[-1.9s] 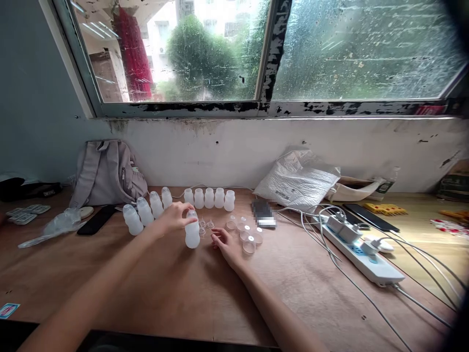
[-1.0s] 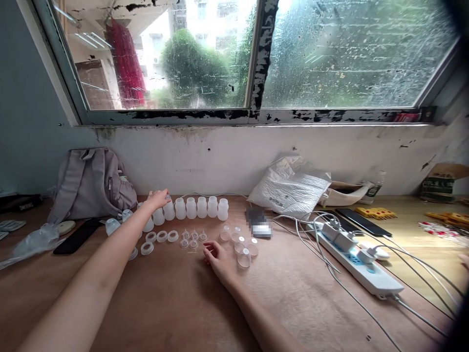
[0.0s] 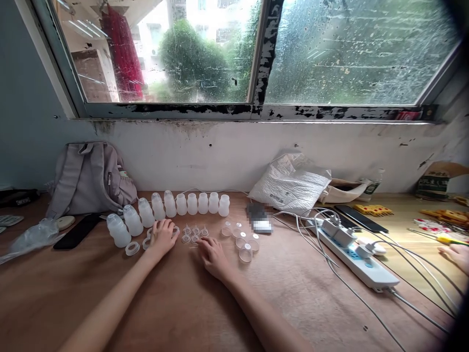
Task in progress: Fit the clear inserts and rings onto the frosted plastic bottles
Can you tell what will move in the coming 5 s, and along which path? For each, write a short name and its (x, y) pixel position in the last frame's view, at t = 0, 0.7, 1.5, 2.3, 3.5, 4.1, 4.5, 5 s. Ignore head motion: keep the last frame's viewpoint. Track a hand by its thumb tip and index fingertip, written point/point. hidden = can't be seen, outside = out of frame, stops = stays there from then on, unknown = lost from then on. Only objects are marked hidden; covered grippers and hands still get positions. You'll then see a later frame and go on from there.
white plastic screw ring: (174, 231) (182, 237) (197, 249) (199, 252) (200, 253) (195, 246) (192, 246) (205, 235)
clear silicone nipple insert: hidden (203, 234) (200, 248) (201, 250) (202, 252) (197, 247) (197, 248) (206, 231)
left hand: (177, 230)/(177, 227) (179, 233)/(184, 235) (196, 245)/(201, 241) (199, 256)/(203, 245) (199, 260)/(203, 246) (194, 249)/(198, 245) (193, 243)/(196, 243) (187, 223)/(185, 215)
right hand: (200, 252)/(196, 242) (200, 249)/(198, 238) (201, 248)/(201, 244) (203, 251)/(205, 251) (205, 254)/(205, 252) (201, 247)/(200, 246) (200, 248)/(201, 255) (211, 239)/(213, 246)

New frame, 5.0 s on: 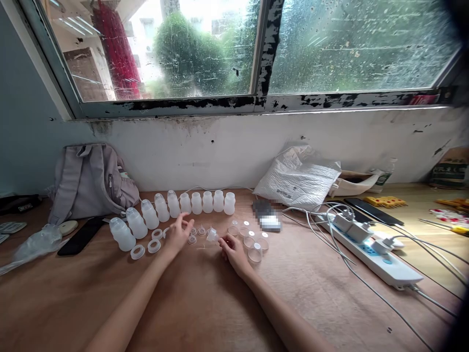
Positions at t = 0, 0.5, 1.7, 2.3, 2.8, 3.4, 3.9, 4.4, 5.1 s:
frosted plastic bottle: (185, 202) (187, 206) (201, 248) (202, 251) (204, 253) (209, 254) (217, 257) (207, 246) (207, 250)
white plastic screw ring: (212, 236) (211, 236) (215, 241) (216, 245) (217, 247) (218, 240) (226, 242) (217, 238) (219, 242)
clear silicone nipple insert: (213, 232) (211, 231) (220, 238) (221, 243) (222, 244) (222, 235) (229, 237) (222, 234) (224, 239)
clear plastic bottle cap: (255, 253) (255, 253) hidden hidden hidden hidden hidden (248, 252) (230, 237)
left hand: (193, 223)/(190, 216) (189, 204)/(188, 203) (206, 258)/(204, 239) (206, 261)/(206, 242) (208, 261)/(208, 243) (215, 252)/(214, 242) (226, 266)/(222, 254) (214, 255)/(208, 236) (211, 258)/(209, 237)
right hand: (219, 239)/(221, 247) (219, 238)/(220, 244) (227, 236)/(225, 240) (224, 238)/(232, 250) (224, 236)/(225, 240) (220, 240)/(217, 231) (216, 239)/(217, 240) (248, 251)/(248, 244) (227, 237)/(224, 234)

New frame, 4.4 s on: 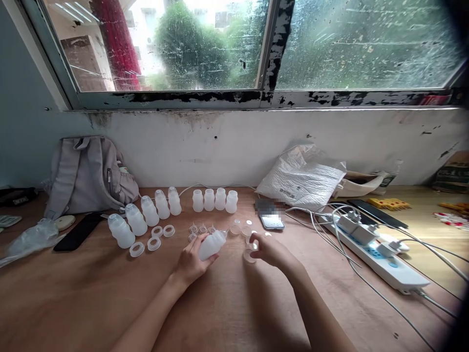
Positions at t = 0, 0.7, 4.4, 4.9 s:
frosted plastic bottle: (210, 246) (210, 250) (212, 268) (212, 268)
white plastic screw ring: (220, 238) (222, 242) (221, 247) (221, 247)
clear plastic bottle cap: (251, 252) (234, 237) (225, 242) (224, 242)
right hand: (252, 252)/(252, 245) (231, 237)/(228, 234) (225, 237)/(222, 239) (225, 238)/(222, 239)

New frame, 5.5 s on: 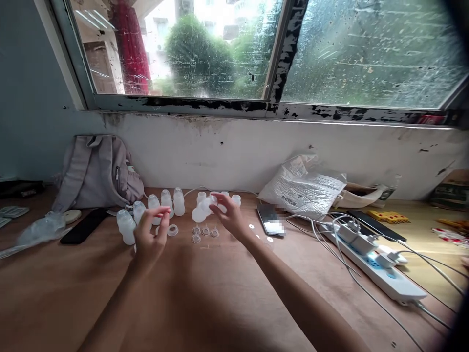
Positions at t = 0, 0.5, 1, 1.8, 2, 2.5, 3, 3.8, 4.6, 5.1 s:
frosted plastic bottle: (202, 210) (189, 204) stops
white plastic screw ring: (210, 202) (190, 195) stops
clear plastic bottle cap: (214, 199) (190, 191) stops
white plastic screw ring: hidden hidden hidden (178, 235) (203, 249) (230, 243) (225, 243) (231, 246) (231, 249) (232, 250)
left hand: (163, 218)/(164, 212) (171, 234)/(175, 231) (164, 237)/(161, 238) (181, 239)/(181, 232) (199, 247)/(201, 237) (227, 239)/(227, 232) (226, 241)/(225, 233) (230, 249)/(229, 245) (226, 254)/(227, 252) (227, 253)/(227, 253)
right hand: (211, 207)/(210, 196) (192, 196)/(190, 189) (193, 195)/(190, 187) (218, 238)/(217, 232) (226, 250)/(225, 242) (229, 249)/(226, 239) (234, 245)/(232, 238) (230, 244)/(235, 246) (230, 249)/(235, 249) (231, 249)/(236, 250)

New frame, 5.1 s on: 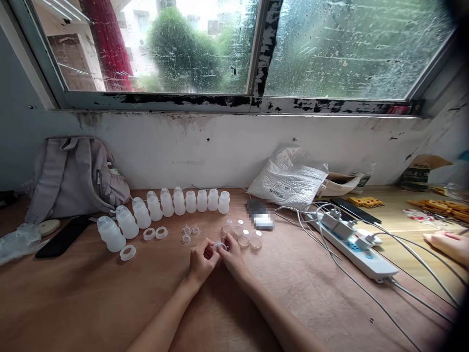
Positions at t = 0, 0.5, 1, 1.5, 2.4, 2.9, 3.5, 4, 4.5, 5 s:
frosted plastic bottle: (191, 201) (191, 201) (191, 201) (191, 201) (192, 207) (197, 243) (205, 245) (206, 250) (206, 254) (206, 257)
white plastic screw ring: (220, 247) (219, 247) (210, 240) (208, 241) (213, 238) (215, 236) (221, 234) (218, 241) (219, 246) (218, 245)
clear silicone nipple insert: (221, 245) (220, 245) (215, 240) (213, 242) (218, 238) (220, 235) (227, 232) (224, 238) stops
left hand: (216, 251)/(216, 251) (216, 250)/(217, 249) (209, 237)/(211, 239) (211, 235)/(212, 241) (194, 204)/(193, 203) (198, 242)/(202, 235) (205, 253)/(206, 234) (207, 257)/(210, 238) (208, 261)/(213, 242) (213, 258)/(213, 243)
right hand: (220, 247)/(225, 247) (218, 245)/(225, 246) (219, 238)/(217, 239) (218, 238)/(218, 245) (221, 236)/(221, 241) (223, 235)/(223, 238) (232, 233)/(230, 233) (228, 235)/(226, 237) (227, 236)/(233, 247) (225, 240)/(221, 230)

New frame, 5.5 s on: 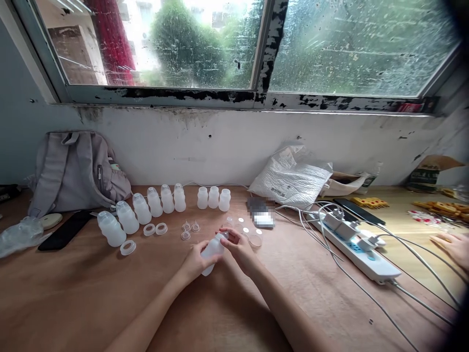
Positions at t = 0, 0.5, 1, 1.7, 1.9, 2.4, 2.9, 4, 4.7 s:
frosted plastic bottle: (210, 256) (218, 267) (214, 248) (203, 241) (202, 242) (206, 243) (206, 244) (212, 261) (212, 244)
white plastic screw ring: (220, 241) (227, 246) (224, 239) (212, 234) (212, 235) (218, 236) (217, 238) (226, 259) (220, 233)
clear silicone nipple insert: (224, 236) (231, 239) (229, 235) (218, 230) (217, 231) (223, 233) (223, 234) (232, 259) (225, 228)
clear plastic bottle cap: (245, 235) (245, 235) (242, 235) (232, 222) (228, 227) (225, 233) (224, 234) (233, 259) (225, 227)
left hand: (221, 255)/(219, 246) (226, 259)/(230, 257) (221, 256)/(217, 236) (212, 249)/(204, 230) (212, 250)/(204, 230) (213, 253)/(206, 232) (212, 254)/(207, 233) (219, 273)/(218, 249) (213, 254)/(207, 232)
right hand: (223, 238)/(222, 229) (222, 239)/(222, 241) (238, 224)/(239, 223) (241, 224)/(240, 215) (235, 228)/(233, 217) (229, 233)/(225, 223) (230, 233)/(225, 226) (222, 238)/(215, 234) (219, 234)/(221, 233)

